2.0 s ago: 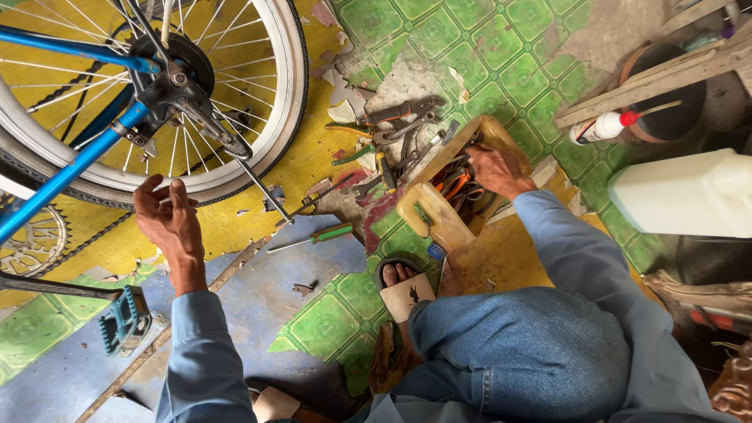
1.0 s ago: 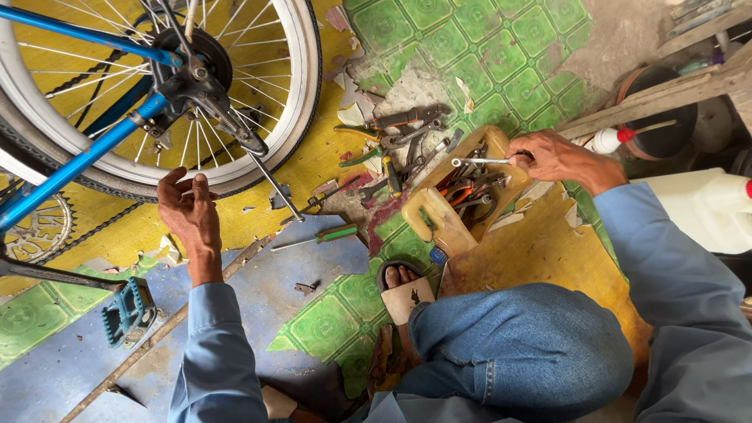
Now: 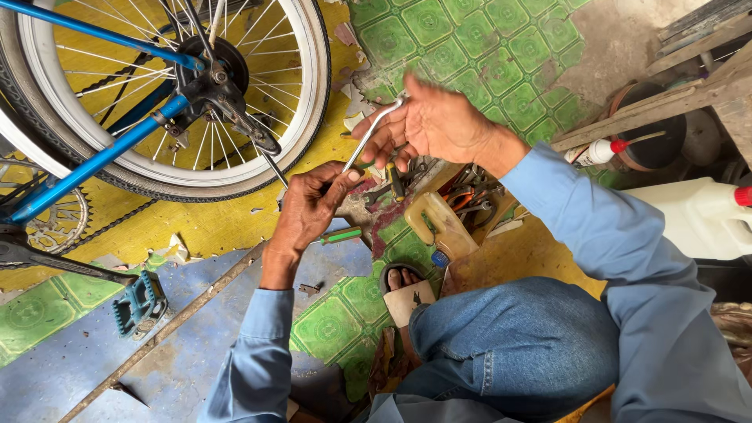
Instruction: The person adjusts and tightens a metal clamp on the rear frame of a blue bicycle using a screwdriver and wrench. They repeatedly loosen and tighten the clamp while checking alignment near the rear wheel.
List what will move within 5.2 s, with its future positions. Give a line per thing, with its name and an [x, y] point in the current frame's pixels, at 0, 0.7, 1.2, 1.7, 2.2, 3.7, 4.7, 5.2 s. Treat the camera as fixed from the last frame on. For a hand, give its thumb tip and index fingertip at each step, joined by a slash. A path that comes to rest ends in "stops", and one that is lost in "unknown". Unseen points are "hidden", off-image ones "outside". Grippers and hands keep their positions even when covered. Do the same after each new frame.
small silver wrench: [369, 134] [363, 158] [243, 199] [228, 151] stops
left hand: [357, 176]/[355, 184] [373, 197]/[377, 203] [185, 167]/[185, 166] [182, 146]/[190, 148] [181, 146]/[189, 150] [181, 141]/[200, 157] [188, 145]/[197, 154] [189, 148]/[195, 150]
right hand: [395, 80]/[361, 137] [354, 136]/[351, 144] [251, 208]/[237, 183] [236, 158]/[223, 139] [230, 152]/[211, 139] [224, 156]/[215, 144] [220, 156]/[208, 141] [226, 157]/[214, 143]

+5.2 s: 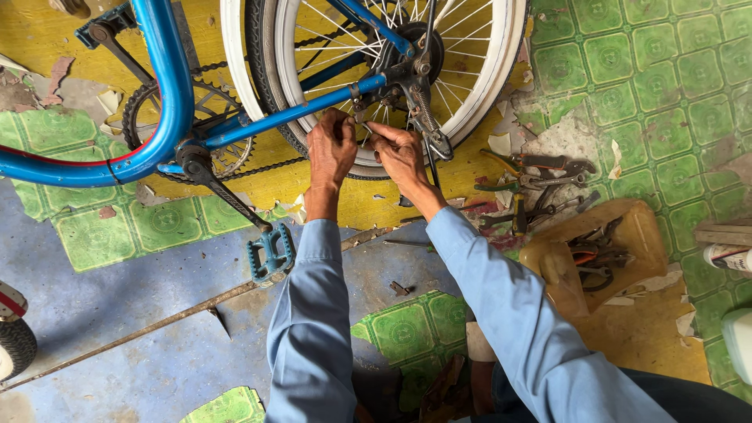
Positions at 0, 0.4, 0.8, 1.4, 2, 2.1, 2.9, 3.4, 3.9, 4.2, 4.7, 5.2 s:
small silver wrench: [371, 134] [373, 133] [373, 131] [374, 132] [375, 131] [375, 131] [374, 132] [374, 131] [373, 131] [374, 131] [374, 130] [379, 151]
right hand: [373, 138]/[367, 121] [374, 138]/[367, 121] [374, 138]/[367, 122] [375, 138]/[367, 121] [375, 136]/[368, 121] [375, 137]/[367, 121] [378, 137]/[370, 122] [376, 140]/[367, 117] [373, 139]/[365, 117] [373, 139]/[365, 117] [376, 137]/[368, 115] [364, 124]/[364, 116]

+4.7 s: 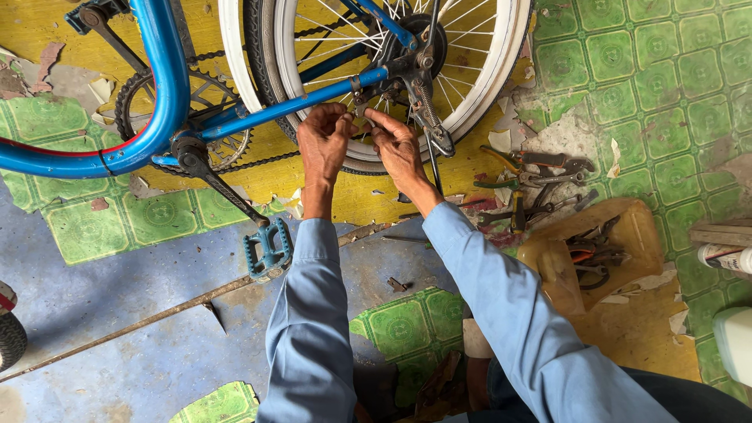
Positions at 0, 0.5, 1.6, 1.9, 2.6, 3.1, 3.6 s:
small silver wrench: [374, 125] [378, 145] [379, 140] [381, 140] [378, 122] [372, 126] [374, 127]
right hand: [375, 132]/[368, 109] [364, 118]/[363, 109] [361, 115]/[359, 106] [363, 116]/[358, 110] [374, 120]/[367, 123] [370, 129]/[363, 117] [371, 118]/[369, 106]

